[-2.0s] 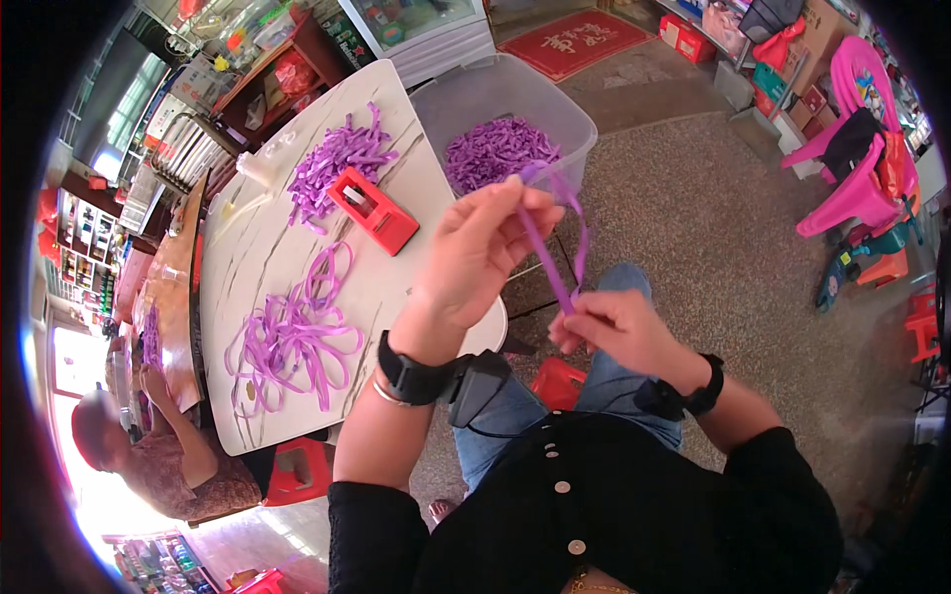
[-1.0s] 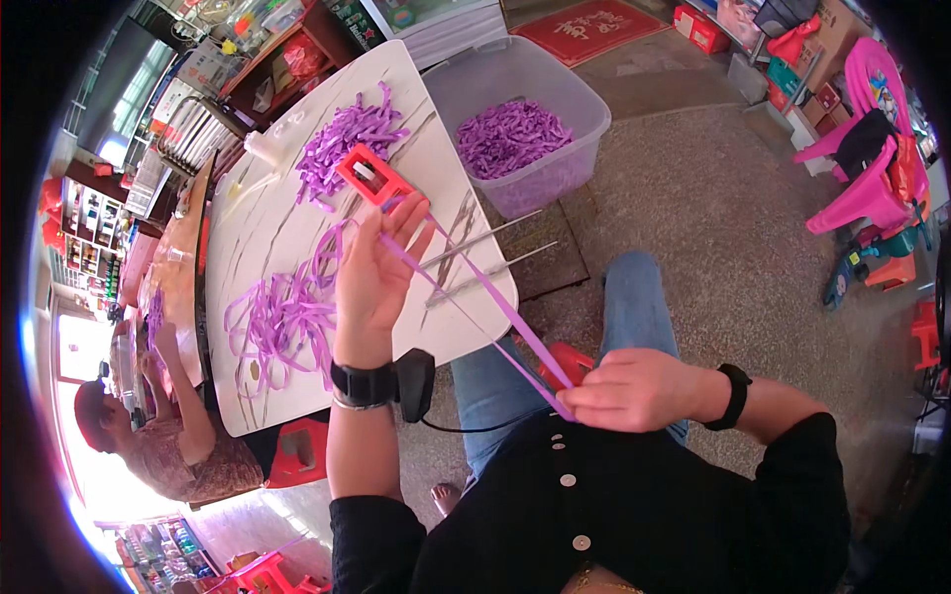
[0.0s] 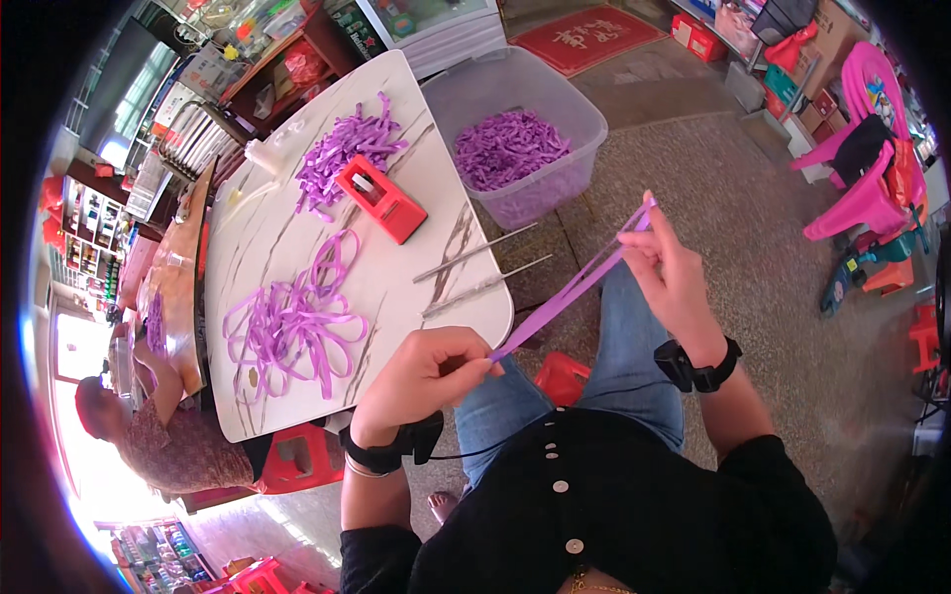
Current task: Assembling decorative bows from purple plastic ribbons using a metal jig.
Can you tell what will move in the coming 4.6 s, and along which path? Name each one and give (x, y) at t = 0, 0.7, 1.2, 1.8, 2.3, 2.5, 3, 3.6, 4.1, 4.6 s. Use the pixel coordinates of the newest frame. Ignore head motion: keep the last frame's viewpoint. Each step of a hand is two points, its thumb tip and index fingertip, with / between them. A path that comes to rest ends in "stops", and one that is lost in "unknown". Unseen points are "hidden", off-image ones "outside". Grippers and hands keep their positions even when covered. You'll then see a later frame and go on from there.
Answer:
purple ribbon loop: (568, 294) (562, 301) (560, 303) (574, 305) (556, 324) (561, 308) (535, 227) (524, 269) (539, 293) (559, 330)
left hand: (481, 368)/(484, 380) (505, 354)/(512, 339) (523, 328)/(518, 333) (525, 296)/(519, 325) (540, 303)/(533, 330) (527, 262)/(540, 273) (502, 227)/(503, 224) (511, 233)/(506, 231) (518, 229)/(505, 232) (518, 222)/(511, 222)
right hand: (630, 255)/(646, 202) (563, 282)/(525, 277) (547, 303)/(526, 271) (611, 355)/(586, 347) (572, 311)/(567, 323) (587, 288)/(581, 299) (541, 246)/(531, 248) (532, 254)/(523, 256) (561, 334)/(557, 339) (599, 425)/(600, 424)

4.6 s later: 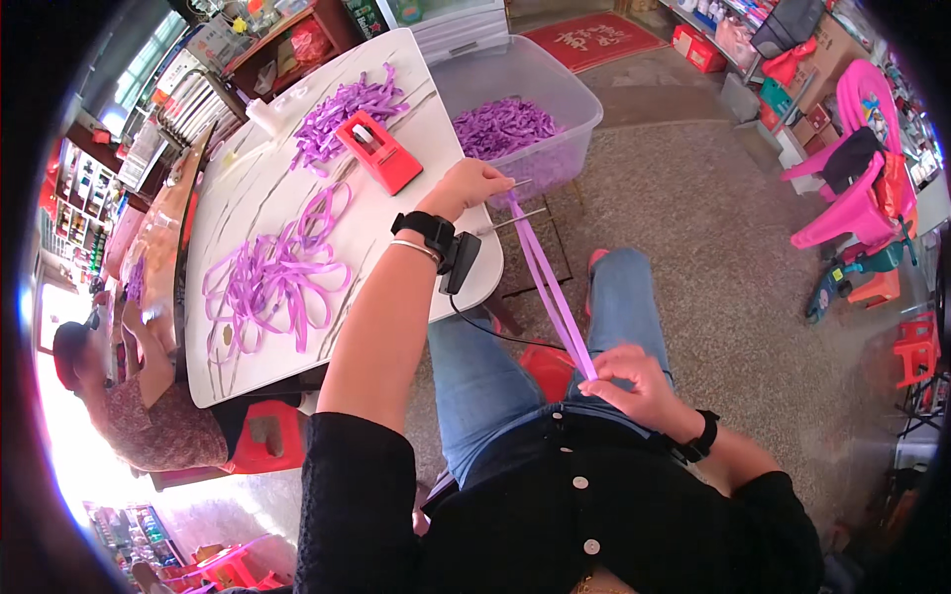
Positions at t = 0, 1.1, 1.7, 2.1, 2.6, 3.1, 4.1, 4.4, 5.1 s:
purple ribbon loop: (550, 290) (582, 283) (492, 152) (512, 201) (531, 248) (544, 253) (518, 204) (525, 222) (524, 217)
right hand: (591, 389)/(591, 390) (633, 387)/(630, 380) (464, 76)/(453, 91) (490, 154)/(490, 164) (554, 301)/(556, 319) (579, 310)/(565, 321) (508, 168)/(497, 179) (534, 227)/(528, 237) (532, 236)/(536, 241)

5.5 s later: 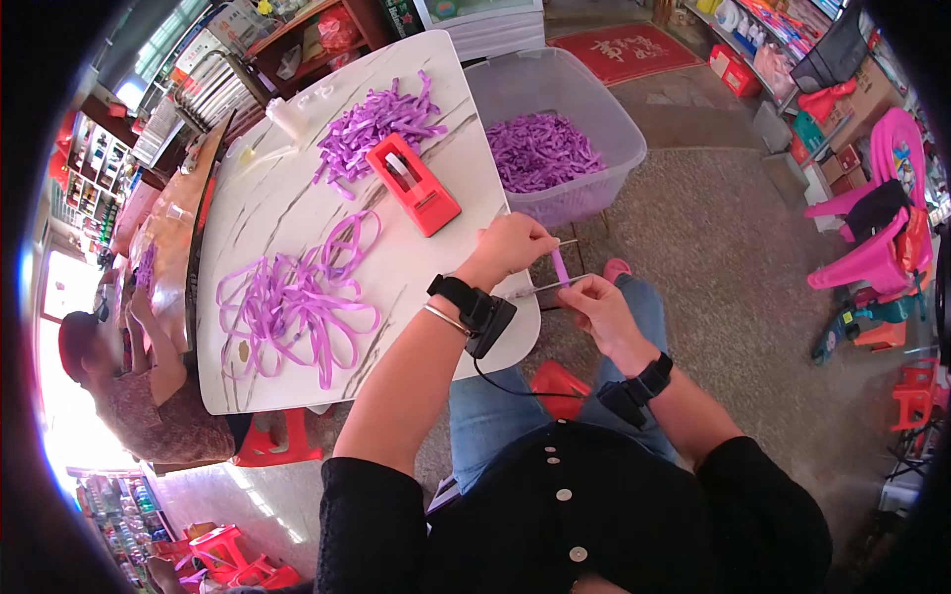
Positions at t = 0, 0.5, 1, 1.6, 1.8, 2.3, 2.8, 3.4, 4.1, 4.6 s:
purple ribbon loop: (560, 267) (559, 269) (561, 267) (558, 271) (564, 287) (567, 285) (563, 279) (560, 272) (568, 281) (570, 270)
left hand: (552, 246)/(541, 247) (548, 241)/(539, 241) (533, 285)/(570, 306) (528, 289)/(556, 296) (546, 310)/(569, 293) (553, 312)/(561, 299) (553, 322)/(554, 315) (547, 318)/(573, 288) (549, 314)/(575, 289) (548, 309)/(569, 296)
right hand: (566, 292)/(572, 296) (566, 294)/(565, 295) (565, 291)/(570, 300) (542, 212)/(538, 215) (443, 171)/(448, 171) (418, 180)/(423, 184) (453, 223)/(460, 222) (553, 246)/(564, 248) (570, 268)/(582, 254) (584, 271)/(575, 274)

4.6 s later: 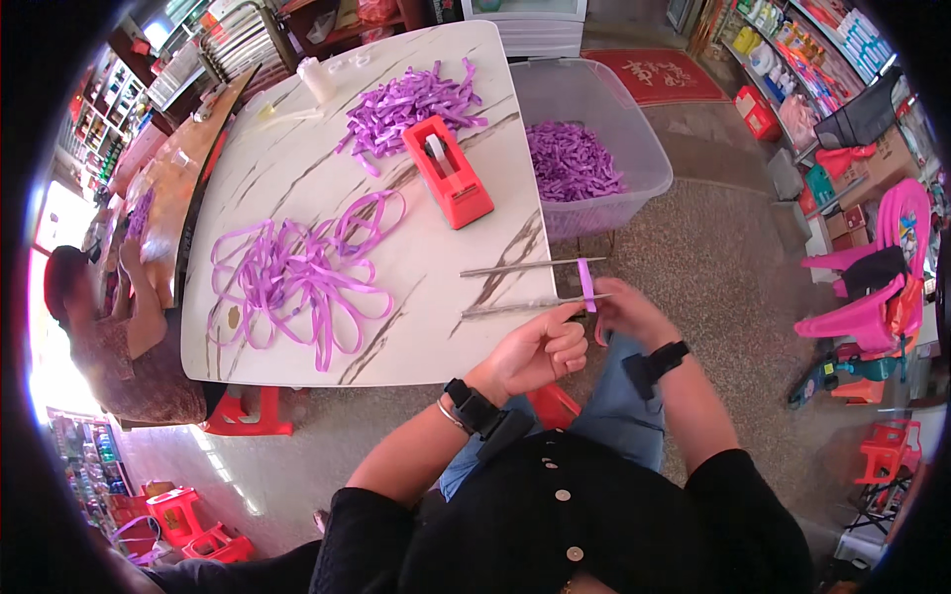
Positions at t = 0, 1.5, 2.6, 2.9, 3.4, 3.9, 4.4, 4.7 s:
right hand: (596, 287)/(586, 289) (616, 251)/(596, 278) (605, 271)/(600, 279) (585, 285)/(575, 293) (565, 283)/(555, 289) (581, 278)/(598, 279) (591, 278)/(593, 288) (582, 278)/(577, 291)

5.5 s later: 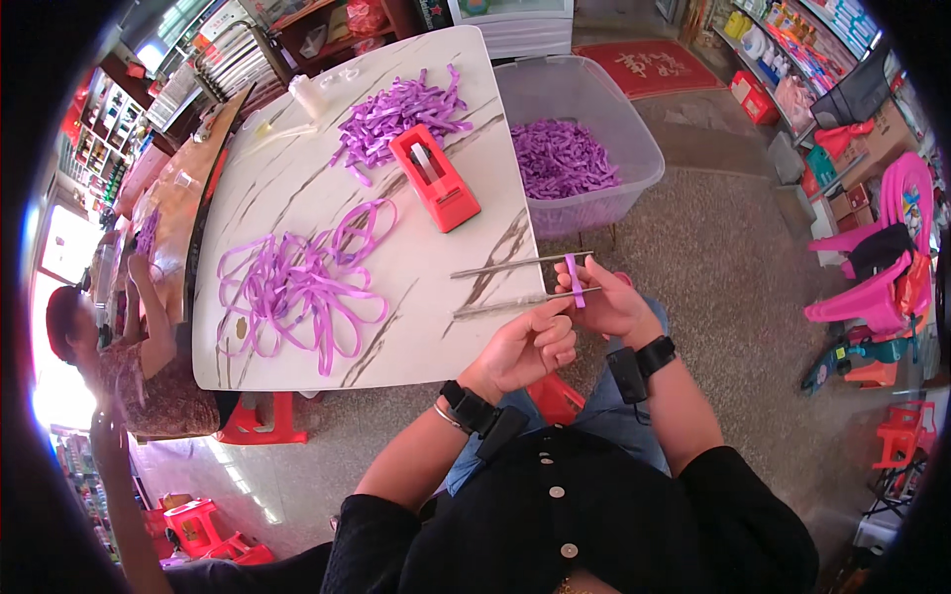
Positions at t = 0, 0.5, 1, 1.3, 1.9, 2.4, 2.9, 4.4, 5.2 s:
purple ribbon loop: (575, 281) (579, 279) (596, 274) (724, 266) hidden hidden hidden hidden hidden
purple ribbon loop: hidden hidden (359, 235) (359, 235) (361, 233) (327, 213) (556, 303) (656, 327) (658, 298)
left hand: (553, 318)/(573, 305) (562, 315)/(589, 302) (570, 303)/(574, 316) (580, 309)/(606, 302) (336, 238)/(327, 235) (309, 182)/(312, 185) (581, 179)/(593, 173) (681, 258)/(679, 265) (693, 237)/(701, 256)
right hand: (585, 261)/(560, 266) (585, 261)/(575, 268) (601, 257)/(596, 266) (720, 245)/(712, 250) (452, 70)/(445, 71) (633, 154)/(613, 147) (602, 210)/(570, 155) (730, 249)/(723, 276) (726, 246)/(704, 220)

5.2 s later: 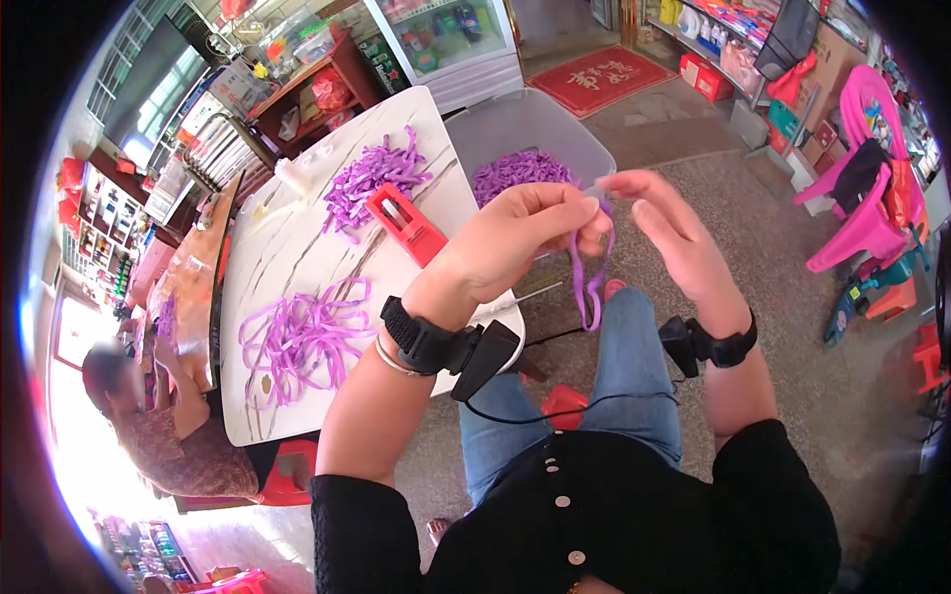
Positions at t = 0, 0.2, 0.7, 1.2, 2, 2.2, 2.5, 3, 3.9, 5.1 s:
purple ribbon loop: (593, 267) (582, 304) (586, 300) (583, 321) (554, 302) (553, 305) (554, 300) (558, 301) (574, 299) (571, 236)
left hand: (585, 201)/(604, 216) (594, 238)/(600, 260) (547, 241)/(572, 241) (559, 261)/(572, 274) (535, 266)/(545, 278) (533, 276)/(541, 284) (534, 283)/(540, 291) (541, 288)/(541, 294) (544, 258)/(564, 274) (591, 186)/(597, 189)
right hand: (634, 203)/(612, 189) (621, 231)/(592, 249) (612, 247)/(606, 243) (609, 252)/(597, 244) (558, 259)/(548, 251) (552, 268)/(548, 258) (553, 271)/(549, 261) (561, 274)/(552, 264) (595, 236)/(568, 228) (604, 217)/(596, 201)

